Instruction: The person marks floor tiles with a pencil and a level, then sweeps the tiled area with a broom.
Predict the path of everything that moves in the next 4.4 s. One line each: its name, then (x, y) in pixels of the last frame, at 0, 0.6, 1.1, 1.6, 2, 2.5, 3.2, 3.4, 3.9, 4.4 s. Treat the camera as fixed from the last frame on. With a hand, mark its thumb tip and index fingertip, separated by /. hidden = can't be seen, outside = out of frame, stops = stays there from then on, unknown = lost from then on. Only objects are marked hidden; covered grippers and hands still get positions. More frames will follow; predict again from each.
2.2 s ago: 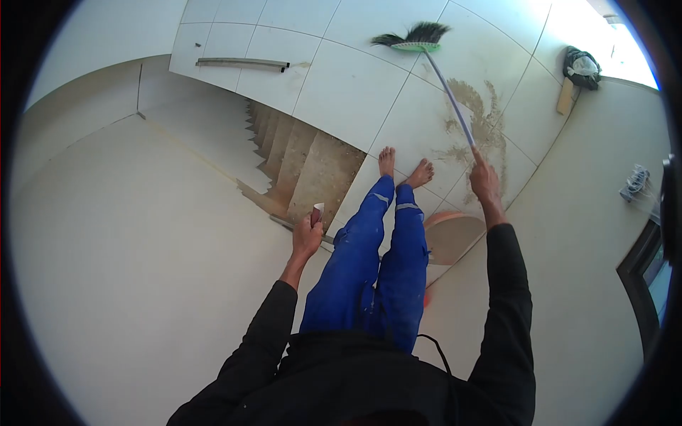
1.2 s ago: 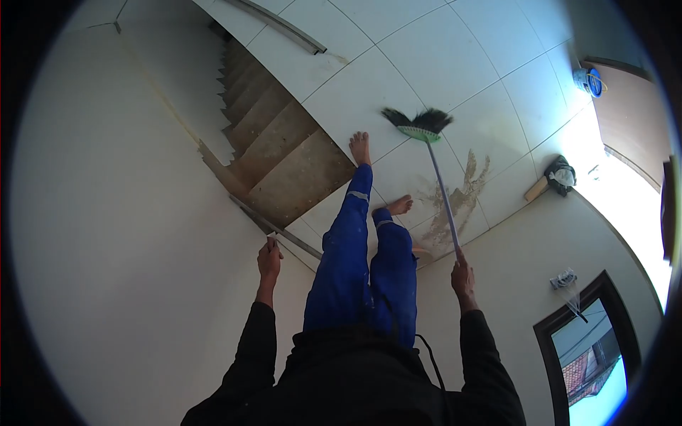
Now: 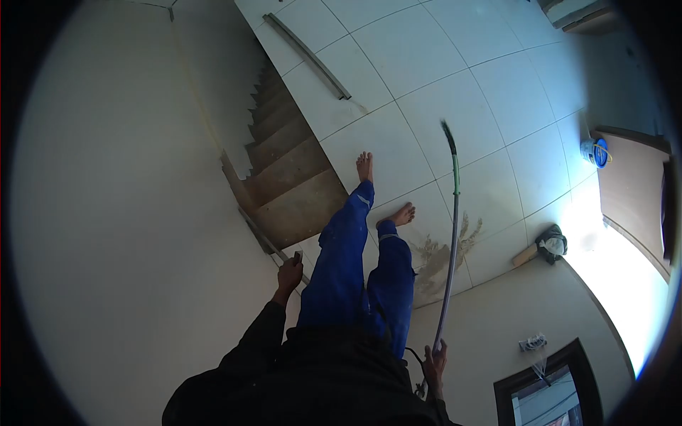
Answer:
green broom with purple handle: (455, 229) (344, 7) (420, 116) (384, 83) (400, 52) (475, 184) outside outside (494, 2) (502, 62)
small putty scraper: (297, 258) (268, 183) (283, 192) (284, 179) (309, 205) (282, 192) (305, 87) (343, 63) (363, 32) (340, 7)
left hand: (299, 260)/(297, 261) (271, 185)/(274, 191) (283, 195)/(289, 202) (288, 182)/(292, 186) (311, 206)/(316, 213) (288, 195)/(292, 199) (312, 87)/(316, 92) (349, 61)/(351, 68) (369, 32)/(370, 37) (347, 8)/(346, 13)
right hand: (428, 345)/(443, 336) (371, 38)/(366, 26) (450, 155)/(448, 143) (421, 109)/(412, 95) (445, 90)/(436, 73) (498, 204)/(492, 196) outside outside (526, 18)/(521, 17) (525, 84)/(522, 78)

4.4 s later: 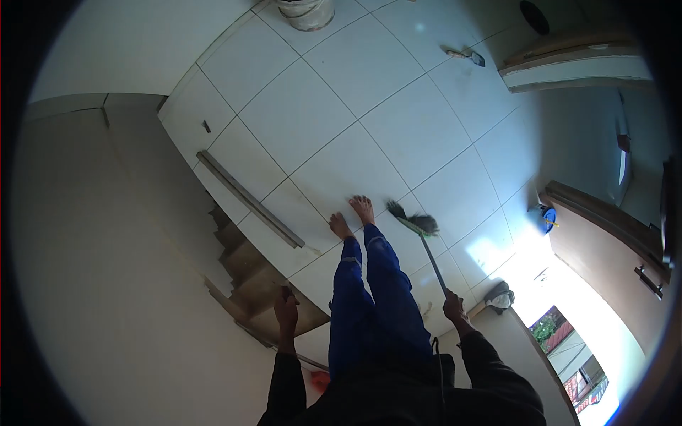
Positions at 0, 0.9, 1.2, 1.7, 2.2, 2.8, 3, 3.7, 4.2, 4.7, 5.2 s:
green broom with purple handle: (434, 264) (512, 96) (501, 58) (511, 87) (493, 71) (518, 75) (504, 116) (478, 90) (453, 301) (491, 235) (450, 334)
small putty scraper: (286, 292) (358, 191) (369, 161) (379, 174) (378, 156) (388, 138) (358, 141) (298, 149) (304, 221) (438, 236) (394, 240)
trowel with wooden handle: (467, 55) (467, 55) (468, 49) (489, 31) (463, 6) (434, 38) stops
left hand: (293, 298)/(293, 297) (366, 196)/(361, 201) (377, 167)/(375, 174) (384, 174)/(386, 181) (389, 165)/(386, 168) (396, 146)/(393, 154) (362, 146)/(364, 155) (307, 151)/(299, 160) (312, 220)/(293, 235) (439, 248)/(424, 243) (398, 250)/(383, 246)
right hand: (446, 299)/(447, 284) (509, 128)/(512, 119) (507, 90)/(508, 82) (508, 122)/(511, 115) (506, 112)/(504, 102) (523, 117)/(524, 108) (510, 157)/(510, 147) (483, 125)/(484, 128) (445, 310)/(442, 314) (476, 265)/(476, 259) (436, 338)/(435, 340)

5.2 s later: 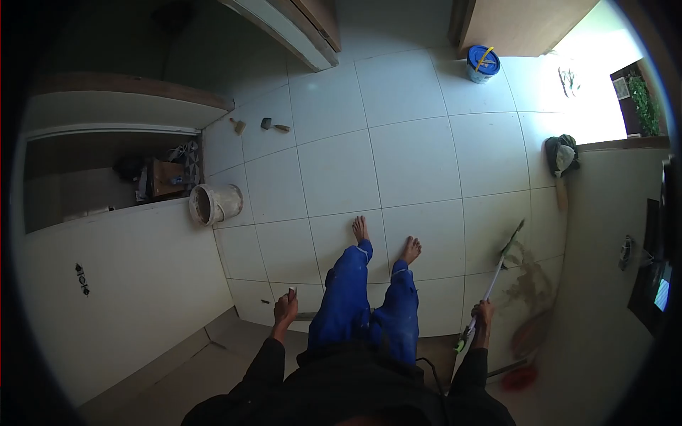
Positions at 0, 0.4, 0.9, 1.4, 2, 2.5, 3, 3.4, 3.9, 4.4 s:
green broom with purple handle: (494, 279) (340, 151) (441, 149) (379, 79) (466, 106) (428, 58) (412, 42) (442, 56) outside outside
small putty scraper: (292, 294) (287, 262) (253, 172) (280, 156) (293, 136) (305, 106) (254, 53) (305, 7) outside hidden
left hand: (296, 297)/(294, 300) (291, 260)/(288, 272) (256, 173)/(254, 183) (283, 157)/(282, 167) (298, 129)/(295, 145) (307, 102)/(305, 114) (258, 50)/(257, 60) (308, 2)/(306, 14) outside outside
right hand: (481, 297)/(481, 299) (364, 189)/(362, 184) (449, 168)/(447, 169) (392, 112)/(392, 108) (483, 124)/(484, 125) (449, 72)/(444, 74) (419, 50)/(420, 50) (453, 62)/(451, 59) outside outside

